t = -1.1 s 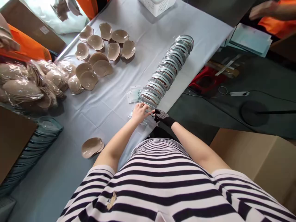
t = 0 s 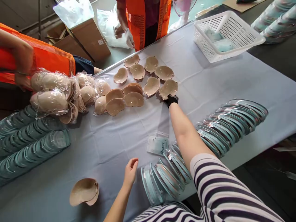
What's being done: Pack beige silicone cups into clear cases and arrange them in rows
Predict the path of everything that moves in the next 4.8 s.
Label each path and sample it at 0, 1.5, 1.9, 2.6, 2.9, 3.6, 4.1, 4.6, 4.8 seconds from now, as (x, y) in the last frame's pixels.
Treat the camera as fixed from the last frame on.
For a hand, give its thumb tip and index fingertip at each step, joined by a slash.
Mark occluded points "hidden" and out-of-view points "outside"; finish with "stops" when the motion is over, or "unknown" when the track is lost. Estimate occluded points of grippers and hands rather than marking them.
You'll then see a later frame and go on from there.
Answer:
beige silicone cup pair: (168, 89) (122, 188) (123, 214) (154, 221) (173, 218) outside (157, 212) (155, 207) (157, 200)
small printed label packet: (158, 145) (150, 162) (130, 202) (154, 195) (170, 192) hidden hidden hidden hidden
clear plastic case: (149, 186) (149, 186) (152, 188) (156, 190) (158, 190) (156, 173) (159, 172) (158, 172) (161, 167)
left hand: (138, 161)/(137, 160) (122, 173)/(128, 164) (118, 190)/(131, 175) (149, 190)/(147, 180) (155, 211)/(152, 200) (157, 194)/(156, 188) (161, 201)/(156, 175) (161, 203)/(158, 182) (161, 202)/(158, 184)
right hand: (165, 92)/(167, 91) (148, 152)/(147, 152) (140, 210)/(134, 194) outside/(156, 190) (176, 207)/(174, 189) (169, 219)/(174, 200) (162, 201)/(167, 188) (166, 196)/(166, 190) (165, 191)/(164, 184)

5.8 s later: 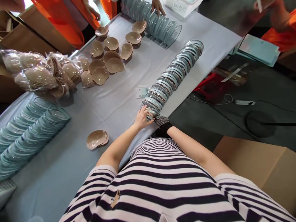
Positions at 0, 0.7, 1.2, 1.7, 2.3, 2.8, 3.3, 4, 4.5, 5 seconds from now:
clear plastic case: (150, 115) (148, 113) (149, 114) (150, 114) (152, 114) (156, 116) (173, 116) (182, 115) (182, 116) (179, 118)
stack of filled clear cases: (159, 94) (159, 94) (159, 94) (159, 94) (158, 100) (161, 100) (169, 101) (172, 104) stops
left hand: (152, 121)/(149, 114) (151, 117)/(148, 118) (146, 120)/(143, 115) (148, 118)/(153, 110) (154, 122)/(155, 106) (160, 121)/(160, 108) (168, 106)/(167, 103) (164, 81)/(165, 84) (165, 81)/(164, 85) (166, 83)/(165, 82)
right hand: (153, 118)/(153, 119) (150, 123)/(151, 116) (153, 122)/(154, 118) (153, 118)/(154, 115) (162, 82)/(166, 77) (163, 77)/(169, 73) (159, 81)/(160, 81) (170, 89)/(170, 90) unknown

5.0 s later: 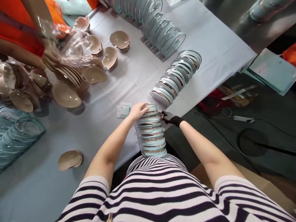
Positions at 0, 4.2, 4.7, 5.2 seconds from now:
stack of filled clear cases: (151, 131) (144, 121) (139, 120) (139, 120)
left hand: (148, 108)/(149, 105) (149, 145)/(149, 131) (139, 143)/(120, 133) (143, 148)/(133, 131)
right hand: (159, 117)/(157, 116) (150, 137)/(147, 138) (142, 144)/(143, 145) unknown

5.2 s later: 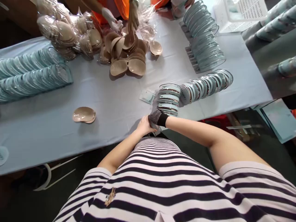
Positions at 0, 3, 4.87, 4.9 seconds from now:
stack of filled clear cases: (168, 102) (222, 82) (194, 103) (194, 103)
left hand: (155, 131)/(151, 114) (202, 83)/(198, 81) (190, 81)/(189, 84) (191, 81)/(189, 84)

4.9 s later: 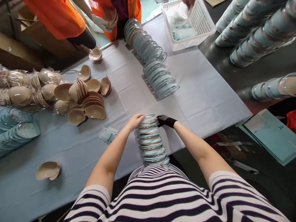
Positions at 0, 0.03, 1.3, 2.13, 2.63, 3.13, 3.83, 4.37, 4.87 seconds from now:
left hand: (144, 117)/(146, 117) (144, 117)/(146, 117) (148, 118)/(147, 120) (152, 118)/(155, 118) (150, 120)/(151, 119) (145, 117)/(147, 114) (154, 127)/(148, 112) (151, 123)/(150, 113) (150, 123)/(151, 113)
right hand: (154, 120)/(159, 121) (155, 120)/(160, 121) (156, 122)/(158, 123) (154, 122)/(156, 125) (147, 122)/(149, 125) unknown

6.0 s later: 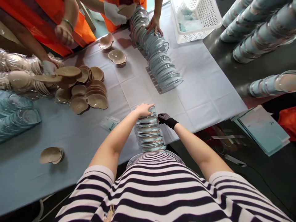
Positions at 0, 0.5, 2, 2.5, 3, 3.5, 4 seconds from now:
stack of filled clear cases: (149, 129) (148, 130) (154, 129) (152, 130) (146, 129) (146, 124) (144, 123)
left hand: (153, 113)/(154, 104) (147, 110)/(152, 105) (151, 116)/(149, 104) (151, 116)/(149, 105) (145, 116)/(142, 106) (151, 149)/(152, 136) (154, 144)/(152, 133)

